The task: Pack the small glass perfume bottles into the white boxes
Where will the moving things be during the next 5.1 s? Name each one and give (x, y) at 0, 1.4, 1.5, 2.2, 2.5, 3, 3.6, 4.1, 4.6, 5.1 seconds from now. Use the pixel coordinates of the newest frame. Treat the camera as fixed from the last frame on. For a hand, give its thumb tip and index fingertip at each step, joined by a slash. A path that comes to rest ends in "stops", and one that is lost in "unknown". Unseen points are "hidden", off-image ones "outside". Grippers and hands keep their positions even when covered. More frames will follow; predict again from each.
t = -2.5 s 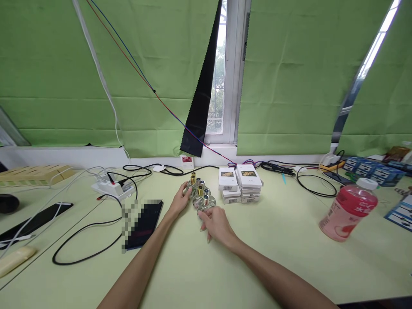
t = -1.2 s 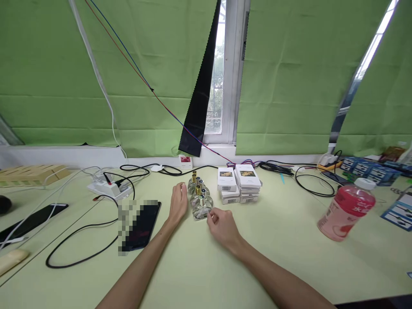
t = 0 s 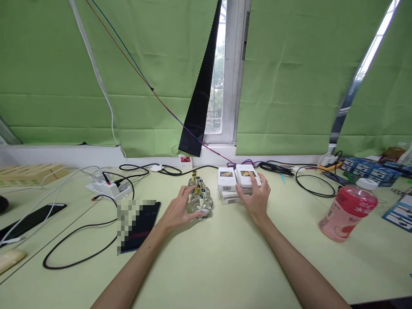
white perfume box with yellow picture: (247, 178) (243, 175) (239, 176) (215, 191) (214, 190) (216, 194) (222, 204) (223, 207) (225, 207) (227, 205)
left hand: (203, 212)/(198, 187) (209, 211)/(207, 200) (212, 213)/(210, 202) (215, 216)/(211, 195) (214, 214)/(208, 193) (211, 212)/(208, 194) (217, 216)/(213, 197) (207, 211)/(211, 199) (209, 213)/(210, 194) (213, 217)/(219, 200)
right hand: (240, 185)/(249, 174) (248, 185)/(250, 175) (245, 188)/(247, 177) (222, 207)/(223, 193) (220, 209)/(223, 193) (232, 203)/(228, 190) (235, 196)/(233, 189) (238, 196)/(233, 191) (239, 192)/(236, 193) (237, 191)/(236, 196)

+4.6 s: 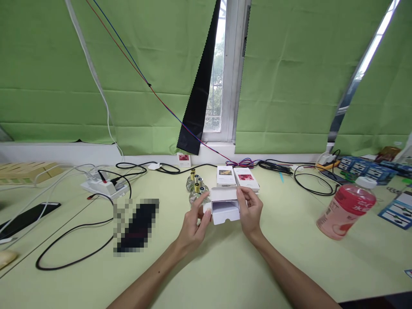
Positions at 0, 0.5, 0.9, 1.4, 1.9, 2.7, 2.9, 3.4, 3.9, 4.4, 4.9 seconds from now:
white perfume box with yellow picture: (224, 206) (226, 204) (225, 207) (220, 211) (218, 214) (219, 221) (219, 221) (209, 209) (179, 194) (183, 196) (187, 204)
left hand: (208, 211)/(209, 193) (212, 216)/(218, 199) (219, 224)/(219, 201) (218, 223)/(218, 206) (217, 223)/(218, 208) (214, 233)/(225, 219) (214, 233)/(224, 220) (208, 218)/(212, 207) (187, 193)/(179, 187) (191, 193)/(184, 186) (182, 189)/(186, 190)
right hand: (238, 190)/(236, 191) (236, 190)/(235, 194) (233, 191)/(232, 197) (227, 193)/(228, 202) (228, 192)/(224, 199) (226, 194)/(220, 202) (227, 194)/(220, 202) (229, 193)/(222, 203) (212, 209)/(211, 198) (207, 215)/(203, 196) (206, 213)/(203, 195)

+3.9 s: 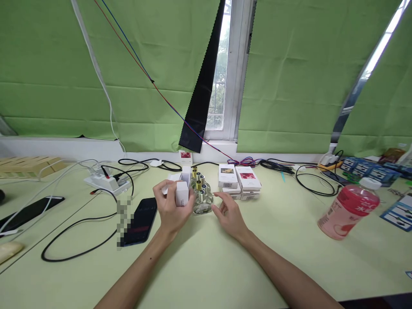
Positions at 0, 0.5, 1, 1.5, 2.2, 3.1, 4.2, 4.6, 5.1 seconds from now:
white perfume box with yellow picture: (181, 191) (185, 192) (189, 200) (191, 205) (190, 205) (182, 198) (178, 198) stops
round glass perfume bottle with gold cap: hidden hidden hidden hidden hidden (195, 175) (195, 175) (194, 179) (192, 185)
left hand: (189, 190)/(181, 184) (193, 190)/(186, 183) (184, 186)/(188, 186) (172, 187)/(181, 187) (171, 187)/(181, 187) (171, 186)/(175, 189) (167, 186)/(172, 188) (165, 185)/(170, 188) (164, 185)/(169, 188)
right hand: (213, 206)/(212, 196) (209, 212)/(205, 193) (208, 210)/(204, 192) (207, 210)/(205, 195) (206, 209)/(205, 197) (215, 206)/(211, 198) (195, 169)/(198, 165) (192, 175)/(190, 171) (188, 179)/(183, 173)

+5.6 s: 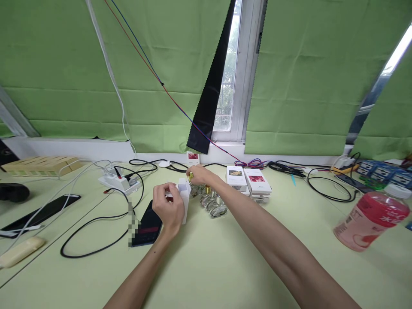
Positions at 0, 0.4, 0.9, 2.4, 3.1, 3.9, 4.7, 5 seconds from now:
white perfume box with yellow picture: (183, 201) (180, 198) (176, 196) (178, 197) (183, 201) stops
round glass perfume bottle with gold cap: (193, 187) (191, 191) (189, 201) (190, 215) (194, 216) (196, 216) (196, 225) (196, 225)
round glass perfume bottle with gold cap: (199, 189) (197, 192) (195, 203) (199, 223) (205, 224) (206, 225) (211, 224) (221, 218)
left hand: (171, 187)/(176, 189) (166, 187)/(171, 188) (162, 185)/(166, 187) (165, 185)/(170, 188) (170, 186)/(174, 188) (171, 186)/(176, 189) (177, 187)/(181, 190) (176, 187)/(180, 190)
right hand: (193, 183)/(187, 177) (188, 189)/(183, 184) (192, 196)/(185, 193) (198, 212)/(194, 211) (205, 209)/(202, 212) (208, 211)/(203, 205) (215, 216)/(210, 217) (229, 211)/(223, 210)

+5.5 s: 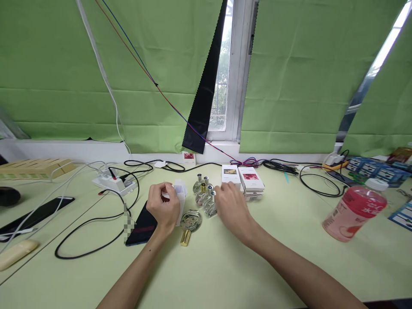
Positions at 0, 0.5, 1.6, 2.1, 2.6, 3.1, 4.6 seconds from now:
white perfume box with yellow picture: (179, 199) (178, 199) (184, 202) (186, 202) (191, 205) (197, 211) (197, 218)
round glass perfume bottle with gold cap: (191, 222) (187, 224) (211, 224) (224, 218) stops
round glass perfume bottle with gold cap: (228, 206) (241, 197) stops
left hand: (168, 186)/(171, 189) (168, 186)/(172, 188) (173, 187)/(177, 190) (176, 188)/(180, 191) (181, 189)/(184, 192) (192, 195)/(194, 198) (207, 209)/(208, 204)
right hand: (222, 199)/(216, 196) (174, 251)/(186, 219) (204, 228)/(213, 226) (222, 205)/(229, 221) (226, 198)/(234, 216) (223, 212)/(221, 203) (221, 217)/(219, 209)

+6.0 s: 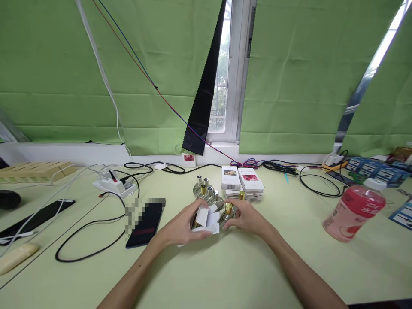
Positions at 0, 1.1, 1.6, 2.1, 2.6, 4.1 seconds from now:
white perfume box with yellow picture: (203, 222) (197, 226) (198, 226) (201, 228) (203, 229) (208, 232)
round glass perfume bottle with gold cap: (226, 215) (227, 217) (226, 215) (228, 212) (230, 205) (227, 211)
left hand: (209, 233)/(208, 213) (208, 226)/(204, 203) (210, 229)/(206, 206) (209, 231)/(209, 205) (212, 235)/(211, 205) (200, 206)/(215, 212)
right hand: (223, 228)/(221, 209) (224, 220)/(224, 207) (226, 223)/(221, 209) (227, 215)/(225, 198) (231, 199)/(236, 191) (226, 201)/(233, 198)

